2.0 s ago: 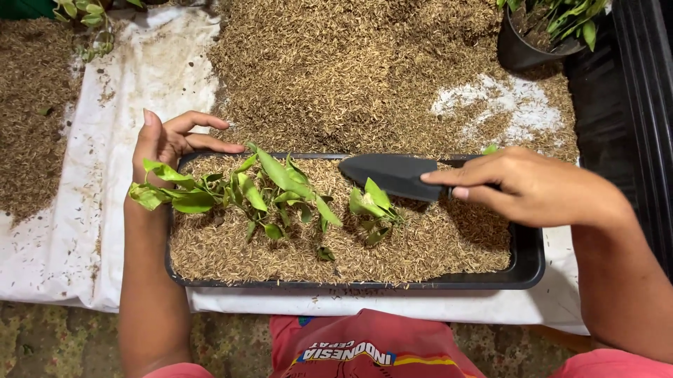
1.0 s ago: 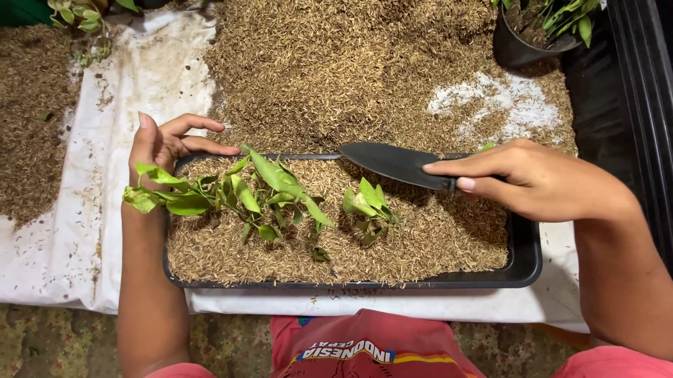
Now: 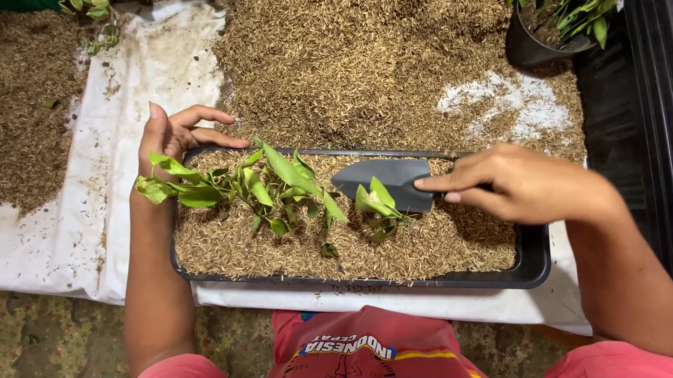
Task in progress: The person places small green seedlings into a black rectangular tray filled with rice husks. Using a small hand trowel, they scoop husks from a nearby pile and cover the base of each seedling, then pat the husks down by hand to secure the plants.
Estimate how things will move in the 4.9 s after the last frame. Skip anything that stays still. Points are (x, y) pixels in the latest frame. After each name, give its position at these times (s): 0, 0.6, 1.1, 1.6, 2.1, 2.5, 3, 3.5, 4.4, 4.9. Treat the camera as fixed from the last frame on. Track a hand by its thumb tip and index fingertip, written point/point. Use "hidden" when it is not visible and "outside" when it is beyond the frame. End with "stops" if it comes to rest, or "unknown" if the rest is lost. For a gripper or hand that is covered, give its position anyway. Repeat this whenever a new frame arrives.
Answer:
dark grey hand trowel: (412, 185) (520, 91) (452, 104) (490, 111) (537, 217) (447, 264) (444, 292) (498, 272) (447, 259) (421, 259)
right hand: (451, 199)/(412, 181) (532, 113)/(539, 84) (472, 121)/(470, 108) (506, 133)/(509, 119) (567, 246)/(564, 208) (489, 285)/(476, 260) (483, 308)/(472, 295) (539, 300)/(518, 269) (495, 272)/(459, 255) (468, 273)/(432, 252)

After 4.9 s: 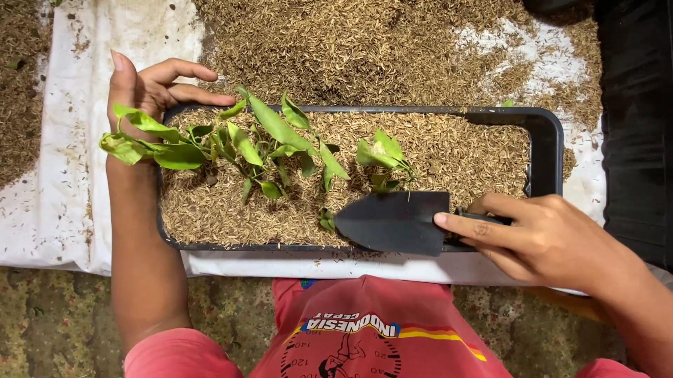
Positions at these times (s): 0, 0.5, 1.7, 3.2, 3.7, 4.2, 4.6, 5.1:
dark grey hand trowel: (427, 223) (419, 232) (408, 237) (602, 123) (466, 67) (474, 44) (500, 23) (474, 29)
right hand: (477, 237)/(440, 216) (469, 244)/(430, 226) (462, 243)/(421, 231) (637, 169)/(634, 124) (503, 79)/(498, 68) (522, 11)/(522, 12) outside outside

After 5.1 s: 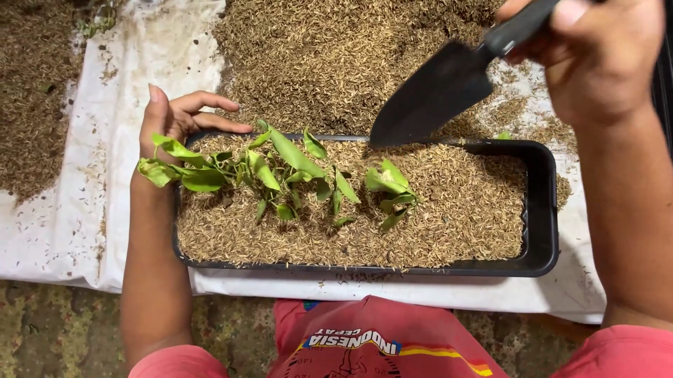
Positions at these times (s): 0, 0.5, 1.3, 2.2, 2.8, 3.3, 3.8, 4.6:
dark grey hand trowel: (468, 69) (424, 114) (400, 104) (435, 153) (433, 165) (411, 148) (434, 166) (476, 67)
right hand: (555, 16)/(538, 16) (451, 62)/(451, 43) (430, 43)/(428, 25) (489, 169)/(466, 150) (487, 172)/(469, 154) (458, 165)/(443, 156) (483, 179)/(467, 166) (514, 96)/(495, 68)

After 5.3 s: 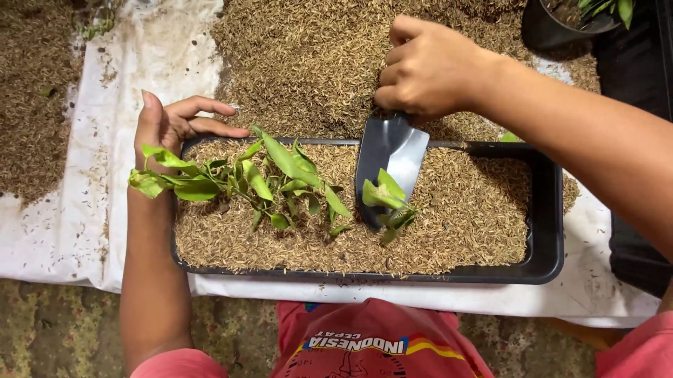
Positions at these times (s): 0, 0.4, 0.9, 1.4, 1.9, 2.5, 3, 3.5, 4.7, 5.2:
dark grey hand trowel: (395, 142) (390, 138) (449, 131) (388, 136) (378, 148) (502, 160) (546, 247) (419, 260) (487, 66) (435, 118)
left hand: (147, 94)/(233, 116) (146, 93)/(231, 114) (146, 94)/(232, 113) (132, 80)/(218, 105) (142, 92)/(212, 112) (149, 93)/(220, 121) (150, 96)/(218, 121) (149, 98)/(218, 128) (142, 97)/(216, 126) (142, 99)/(217, 128)
right hand: (385, 99)/(407, 99) (394, 109)/(407, 105) (501, 166)/(468, 128) (427, 162)/(383, 134) (428, 167)/(379, 139) (539, 193)/(506, 157) (589, 269)/(553, 231) (478, 268)/(436, 253) (529, 80)/(516, 55) (477, 103)/(457, 93)

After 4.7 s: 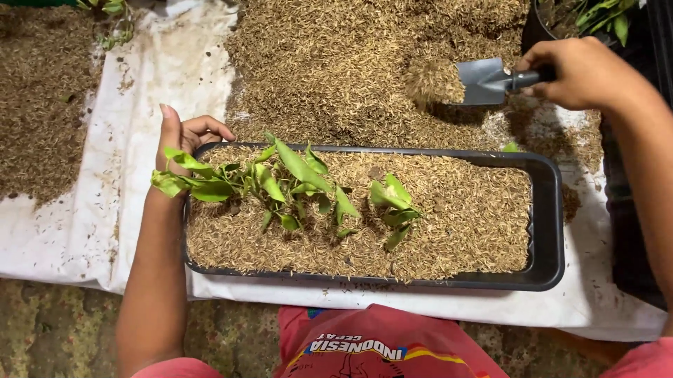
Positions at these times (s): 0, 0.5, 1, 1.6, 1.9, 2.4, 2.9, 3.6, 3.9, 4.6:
dark grey hand trowel: (492, 82) (441, 130) (450, 120) (401, 150) (387, 153) (429, 102) (435, 182) (434, 182) (565, 224) (440, 265)
right hand: (533, 96)/(520, 72) (484, 117)/(465, 107) (461, 92)/(483, 92) (392, 109)/(417, 113) (386, 109)/(403, 116) (470, 108)/(462, 94) (492, 212)/(447, 165) (505, 208)/(454, 165) (627, 265)/(578, 223) (519, 281)/(462, 262)

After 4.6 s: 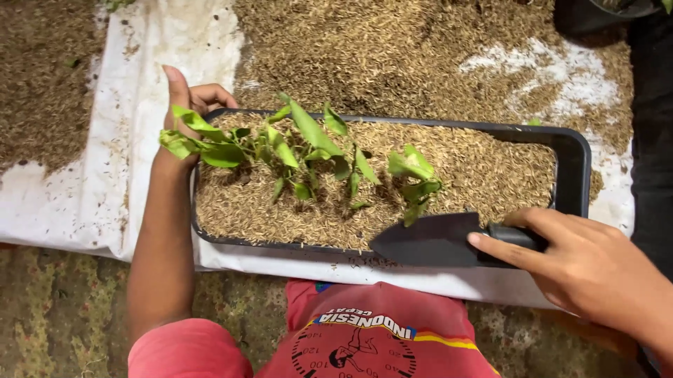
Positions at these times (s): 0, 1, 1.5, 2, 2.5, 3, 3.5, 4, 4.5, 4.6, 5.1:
dark grey hand trowel: (459, 239) (584, 134) stops
black rectangular tray with husks and seedlings: (387, 189) (388, 189) (339, 185) (333, 184) stops
left hand: (170, 73)/(238, 109) (169, 58)/(233, 101) (116, 54)/(189, 103) (134, 31)/(213, 92) (121, 46)/(210, 93) (119, 53)/(207, 94) stops
right hand: (537, 260)/(478, 239) (600, 153)/(578, 134) (538, 149)/(522, 130) (463, 203)/(436, 184) (439, 205)/(420, 190) (431, 205)/(437, 194) (434, 205)/(422, 188) (430, 206)/(439, 190) (431, 208)/(416, 186) (432, 205)/(435, 192) (430, 208)/(429, 190)

